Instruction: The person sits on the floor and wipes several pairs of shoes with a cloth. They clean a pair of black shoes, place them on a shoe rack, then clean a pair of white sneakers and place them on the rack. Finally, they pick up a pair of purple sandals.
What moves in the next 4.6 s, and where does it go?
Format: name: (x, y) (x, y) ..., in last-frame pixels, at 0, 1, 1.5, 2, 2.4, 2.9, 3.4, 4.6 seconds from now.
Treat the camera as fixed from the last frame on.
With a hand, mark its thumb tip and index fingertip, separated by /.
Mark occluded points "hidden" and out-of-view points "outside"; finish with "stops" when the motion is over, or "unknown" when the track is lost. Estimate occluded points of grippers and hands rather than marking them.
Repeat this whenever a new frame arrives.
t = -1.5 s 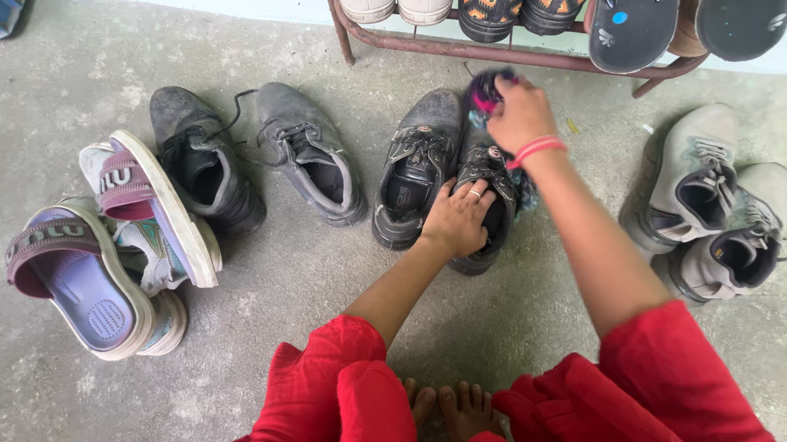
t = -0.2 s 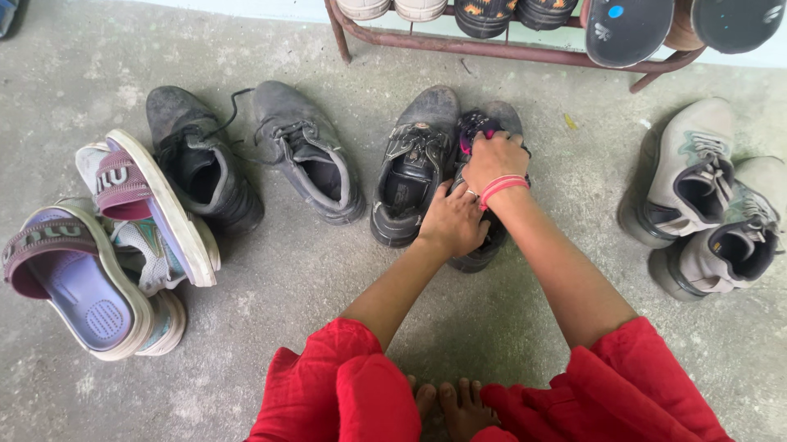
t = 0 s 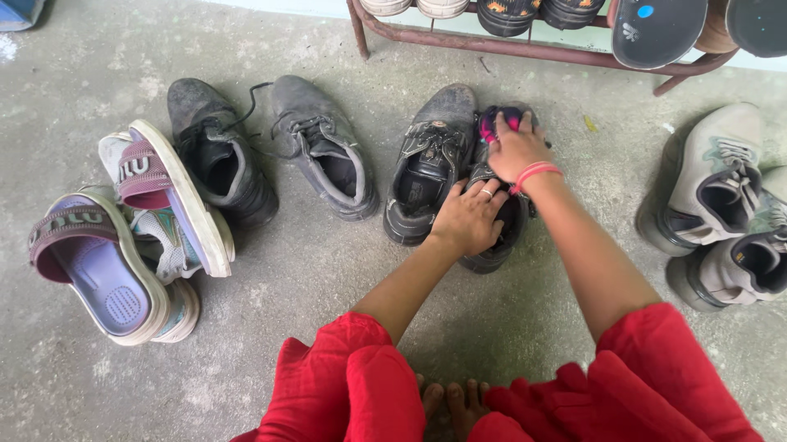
pink and navy cloth: (502, 122) (502, 118) (509, 129) (517, 117) (519, 115) (521, 124) (515, 127) (510, 166)
left hand: (501, 225)/(501, 193) (499, 225)/(500, 193) (501, 225)/(501, 192) (503, 223)/(505, 191) (500, 223)/(501, 194) (500, 223)/(499, 194) (494, 222)/(492, 194) (495, 230)/(489, 205)
right hand: (492, 143)/(500, 111) (487, 149)/(493, 121) (502, 153)/(511, 142) (496, 145)/(517, 127) (500, 135)/(521, 115) (507, 149)/(516, 151) (509, 146)/(514, 148) (506, 173)/(524, 181)

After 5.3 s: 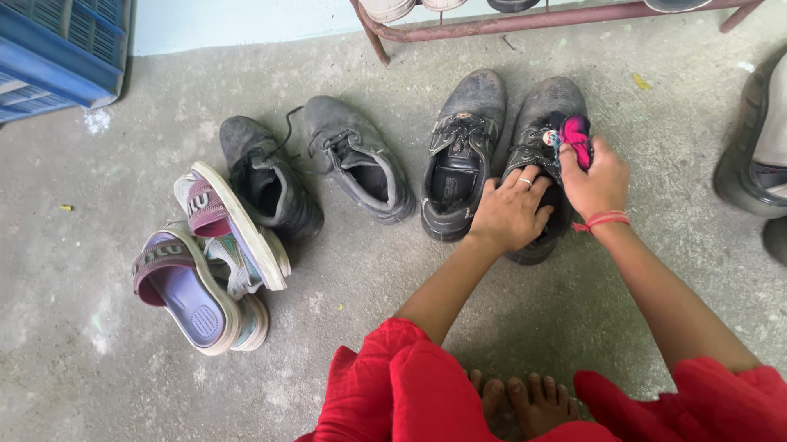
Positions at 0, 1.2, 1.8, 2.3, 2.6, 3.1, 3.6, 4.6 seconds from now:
pink and navy cloth: (571, 138) (559, 139) (567, 126) (550, 137) (538, 126) (531, 147) (531, 140) (544, 112)
black shoe with white stitching: (541, 167) (562, 168) (564, 175) (555, 157) (556, 160) (556, 160) (559, 160) (555, 168)
left hand: (549, 213)/(544, 183) (539, 203)/(548, 181) (545, 197)/(524, 189) (525, 158)/(514, 164) (524, 175)/(508, 181) (524, 178)/(505, 184) (527, 182)/(505, 189) (523, 187)/(503, 193)
right hand: (565, 146)/(581, 154) (554, 155)/(575, 161) (565, 132)/(582, 141) (555, 139)/(566, 139) (534, 131)/(559, 128) (525, 160)/(547, 157) (523, 154)/(546, 148) (540, 127)/(554, 111)

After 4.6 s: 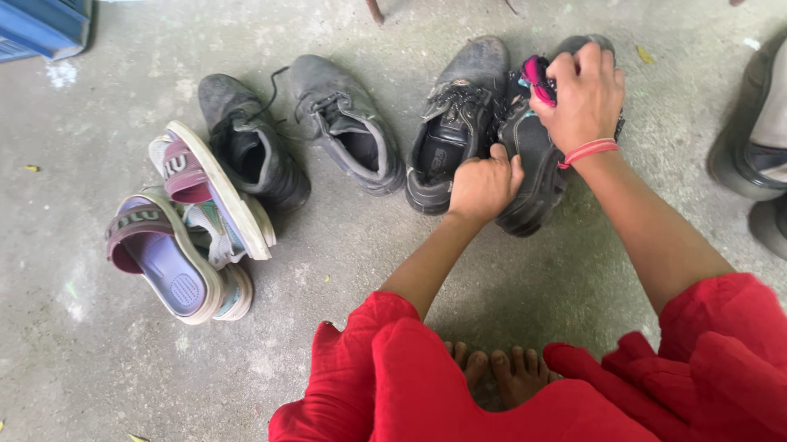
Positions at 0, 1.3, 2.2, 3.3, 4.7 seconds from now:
pink and navy cloth: (542, 81) (549, 60) (549, 79) (539, 70) (548, 58)
right hand: (537, 97)/(553, 80) (543, 78)/(561, 40) (548, 108)/(558, 64) (544, 101)/(556, 57) (551, 84)/(566, 55)

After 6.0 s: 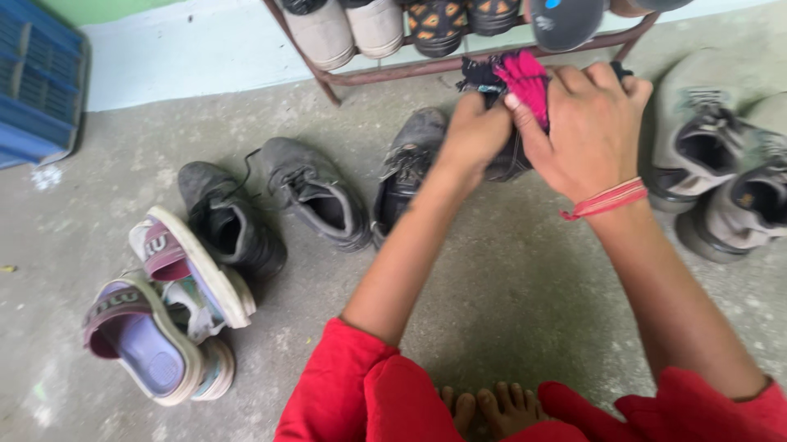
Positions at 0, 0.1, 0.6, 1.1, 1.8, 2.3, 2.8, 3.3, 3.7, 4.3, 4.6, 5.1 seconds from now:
pink and navy cloth: (519, 79) (512, 65) (540, 67) (541, 122) (520, 137) (507, 117) (539, 107) (507, 199) (540, 99) (529, 89) (523, 84) (480, 78)
black shoe with white stitching: (512, 128) (510, 125) (518, 131) (522, 132) (515, 137) (508, 139) (517, 132) (493, 143) (523, 134) (527, 132) (528, 138) (481, 142)
left hand: (506, 97)/(511, 96) (498, 84)/(493, 84) (501, 65)/(492, 63) (495, 63)/(491, 73) (487, 65)/(481, 74) (483, 67)/(476, 68) (482, 64)/(476, 75) (490, 66)/(480, 70) (494, 64)/(491, 66) (497, 62)/(494, 64) (493, 73)/(495, 69) (474, 61)/(478, 60)
right hand: (514, 101)/(544, 81) (510, 94)/(534, 80) (533, 81)/(565, 103) (531, 68)/(532, 72) (509, 64)/(524, 77) (499, 61)/(510, 77) (520, 57)/(530, 63) (490, 74)/(511, 69) (522, 52)/(527, 57) unknown

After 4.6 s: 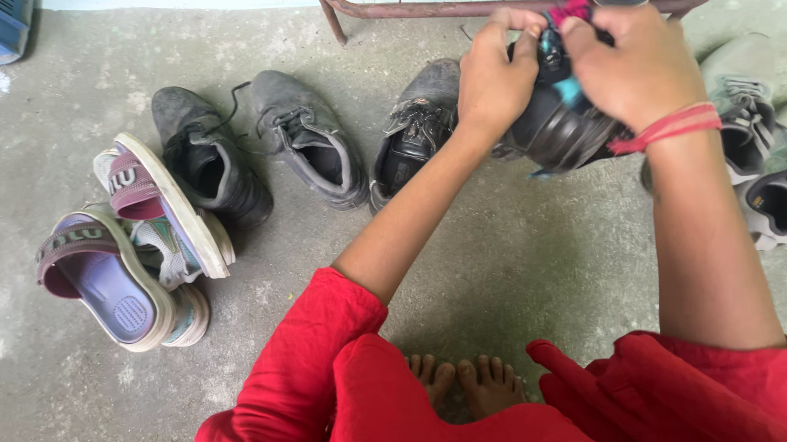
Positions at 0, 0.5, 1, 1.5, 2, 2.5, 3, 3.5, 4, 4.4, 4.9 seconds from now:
pink and navy cloth: (566, 44) (529, 30) (513, 102) (504, 143) (530, 189) (617, 104) (548, 100) (532, 95) (565, 94) (590, 90) (590, 60)
black shoe with white stitching: (558, 110) (501, 108) (490, 70) (488, 68) (582, 154) (529, 162) (527, 147) (517, 133) (539, 138) (563, 136) (559, 134)
black shoe with white stitching: (414, 133) (414, 133) (414, 133) (414, 133) (414, 133) (414, 133) (414, 133) (414, 133) (417, 141) (425, 144) (470, 166)
left hand: (532, 27)/(534, 23) (508, 9)/(512, 9) outside/(442, 6) outside/(439, 4) (632, 120)/(598, 103) (550, 245)/(550, 237) (515, 224)/(527, 222) (474, 138)/(482, 134) (408, 140)/(413, 91) (417, 146)/(419, 104) (453, 163)/(473, 132)
right hand: (573, 30)/(584, 51) (522, 54)/(537, 16) (518, 84)/(525, 88) (506, 142)/(509, 137) (576, 183)/(599, 162) (621, 127)/(631, 109) (564, 115)/(565, 94) (519, 147)/(546, 94) (571, 142)/(584, 96) (585, 135)/(611, 88) (611, 102)/(594, 69)

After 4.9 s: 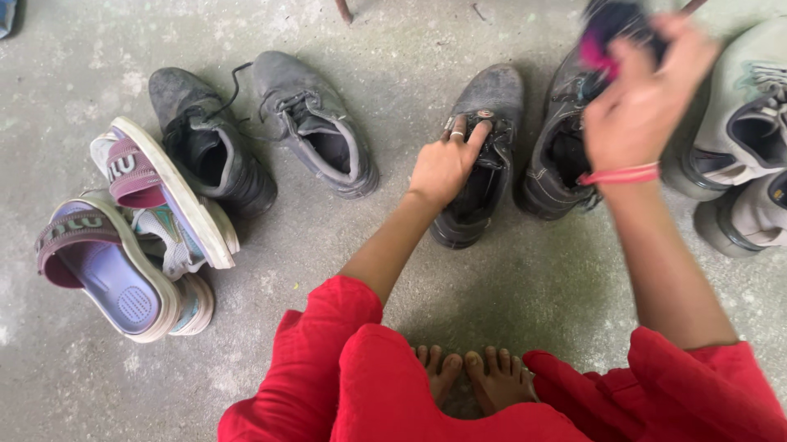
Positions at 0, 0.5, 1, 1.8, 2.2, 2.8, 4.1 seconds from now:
pink and navy cloth: (612, 43) (443, 105) (458, 99) (483, 80) (471, 81) (482, 74) (463, 79)
left hand: (460, 152)/(481, 120) (459, 156)/(470, 131) (462, 154)/(485, 122) (464, 158)/(492, 117) (461, 161)/(482, 120) (460, 161)/(484, 121) (449, 153)/(452, 142)
right hand: (632, 89)/(616, 53) (468, 109)/(460, 97) (500, 111)/(490, 83) (505, 122)/(498, 104) (487, 108)/(482, 88) (504, 96)/(525, 56) (473, 113)/(463, 102)

